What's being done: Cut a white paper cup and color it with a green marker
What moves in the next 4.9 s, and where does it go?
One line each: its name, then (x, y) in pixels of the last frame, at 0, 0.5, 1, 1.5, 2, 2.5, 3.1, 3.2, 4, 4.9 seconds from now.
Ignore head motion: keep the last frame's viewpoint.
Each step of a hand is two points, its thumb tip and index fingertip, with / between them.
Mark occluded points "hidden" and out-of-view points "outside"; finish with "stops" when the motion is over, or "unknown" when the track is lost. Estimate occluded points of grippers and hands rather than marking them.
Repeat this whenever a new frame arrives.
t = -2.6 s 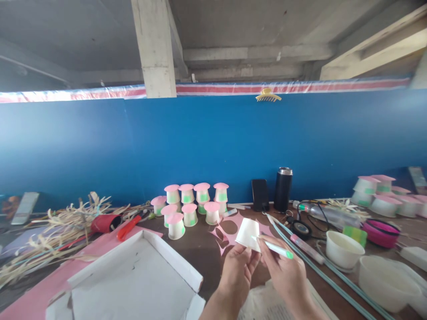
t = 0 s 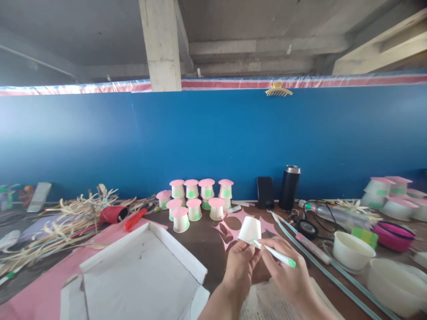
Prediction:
white paper cup: (250, 231) (250, 229) (248, 228) (251, 228) (270, 239) (269, 242) (257, 238) (254, 237) stops
white marker with green ends: (275, 253) (277, 255) (289, 249) (292, 246) (292, 232) (289, 234) (294, 231) (301, 234) (285, 254) (283, 254)
left hand: (259, 244)/(259, 238) (255, 241)/(254, 236) (248, 240)/(248, 233) (247, 239)/(247, 237) (267, 248)/(272, 251) (278, 257)/(276, 242) (262, 245)/(261, 237) (259, 244)/(256, 238) (258, 243)/(257, 237) (262, 244)/(260, 240)
right hand: (264, 247)/(259, 245) (264, 248)/(259, 243) (275, 243)/(271, 232) (280, 237)/(278, 225) (276, 232)/(277, 218) (271, 233)/(276, 219) (285, 227)/(285, 219) (294, 229)/(291, 220) (267, 248)/(266, 241) (267, 246)/(264, 241)

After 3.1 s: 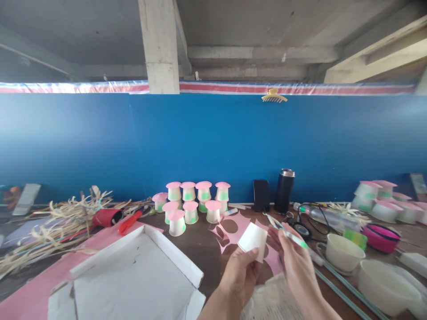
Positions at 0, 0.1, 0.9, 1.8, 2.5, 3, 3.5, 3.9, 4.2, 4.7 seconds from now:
white marker with green ends: (289, 234) (296, 236) (280, 256) stops
left hand: (258, 248)/(257, 240) (255, 247)/(252, 241) (255, 246)/(253, 240) (258, 247)/(256, 243) (259, 247)/(259, 240) (257, 246)/(256, 241) (255, 245)/(253, 236) (253, 245)/(250, 238) (252, 247)/(248, 239) (251, 246)/(246, 240)
right hand: (280, 229)/(280, 222) (289, 232)/(286, 223) (263, 250)/(262, 244) stops

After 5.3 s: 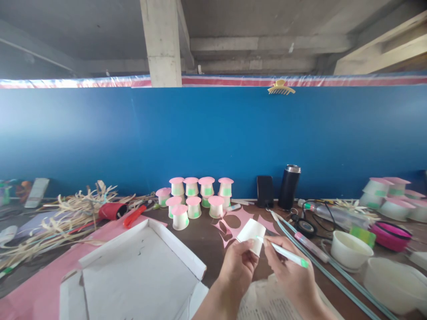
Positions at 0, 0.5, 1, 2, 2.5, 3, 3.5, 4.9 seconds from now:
white paper cup: (252, 236) (253, 236) (253, 236) (253, 236) (252, 237) (250, 234) (248, 232) (262, 238)
white marker with green ends: (283, 252) (283, 252) (284, 252) (284, 252) (285, 253) (285, 251) (286, 252) (289, 241)
left hand: (252, 241)/(248, 237) (253, 241)/(248, 237) (252, 241)/(247, 238) (253, 241)/(247, 238) (252, 241)/(246, 239) (248, 238)/(241, 236) (246, 236)/(242, 234) (271, 251)/(270, 238)
right hand: (267, 243)/(265, 242) (267, 244)/(266, 243) (267, 243)/(266, 242) (267, 243)/(266, 244) (267, 243)/(266, 244) (268, 243)/(266, 243) (269, 244)/(268, 241) (275, 230)/(271, 219)

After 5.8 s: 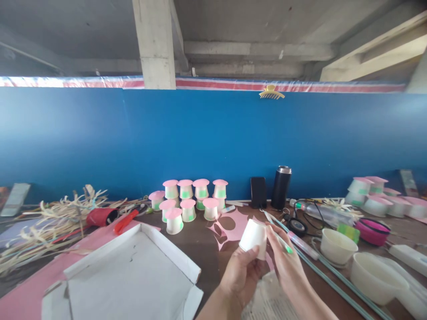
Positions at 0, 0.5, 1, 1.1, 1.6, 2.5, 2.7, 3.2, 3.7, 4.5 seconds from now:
white paper cup: (254, 238) (241, 233) (241, 233) (241, 233) (243, 235) stops
white marker with green ends: (282, 242) (284, 233) (285, 234) (285, 235) (284, 236) (284, 239) (284, 240) (282, 236) (271, 233) (276, 235)
left hand: (258, 247)/(259, 237) (244, 239)/(241, 235) (243, 239)/(239, 235) (244, 239)/(238, 236) (243, 241)/(239, 238) (243, 242)/(240, 239) (244, 243)/(240, 239) (244, 243)/(240, 240) (245, 243)/(242, 239) (249, 243)/(246, 237)
right hand: (267, 229)/(265, 223) (284, 225)/(272, 221) (283, 225)/(272, 227) (279, 225)/(268, 227) (270, 229)/(265, 228) (271, 229)/(268, 226) (273, 230)/(269, 225) (266, 237)/(285, 216) (266, 237)/(269, 216) (263, 241)/(259, 224)

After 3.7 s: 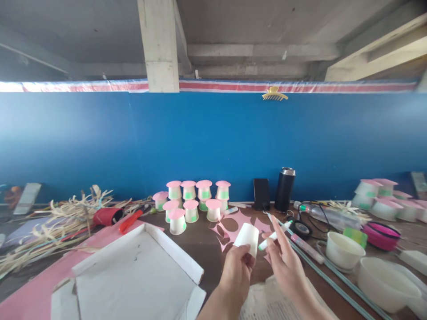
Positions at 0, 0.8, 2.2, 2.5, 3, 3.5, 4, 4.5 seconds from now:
left hand: (248, 245)/(245, 241) (252, 245)/(250, 239) (255, 244)/(252, 235) (256, 244)/(255, 237) (264, 248)/(264, 235) (267, 251)/(264, 241) (266, 249)/(263, 235) (265, 248)/(263, 237)
right hand: (269, 239)/(272, 218) (266, 244)/(262, 226) (268, 247)/(262, 231) (266, 247)/(258, 232) stops

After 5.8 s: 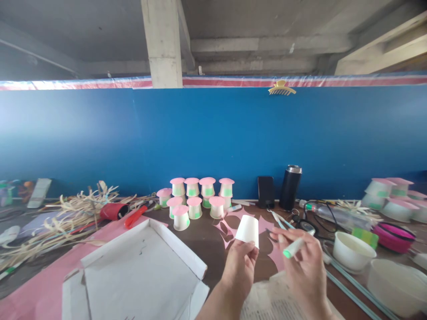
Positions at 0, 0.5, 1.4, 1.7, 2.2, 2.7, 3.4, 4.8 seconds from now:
white paper cup: (248, 230) (250, 231) (253, 230) (256, 230) (257, 231) (257, 232) (259, 233) (254, 233)
white marker with green ends: (296, 245) (300, 252) (303, 264) (305, 266) (300, 261) (296, 259) (294, 259) (292, 255)
left hand: (254, 241)/(249, 234) (251, 240)/(247, 235) (261, 243)/(261, 238) (267, 244)/(267, 237) (269, 245)/(268, 235) (270, 245)/(271, 236) (273, 246)/(275, 243) (262, 242)/(262, 238)
right hand: (281, 239)/(286, 233) (282, 243)/(278, 232) (279, 250)/(275, 236) (278, 250)/(274, 236) (274, 248)/(273, 240) (272, 247)/(270, 241) stops

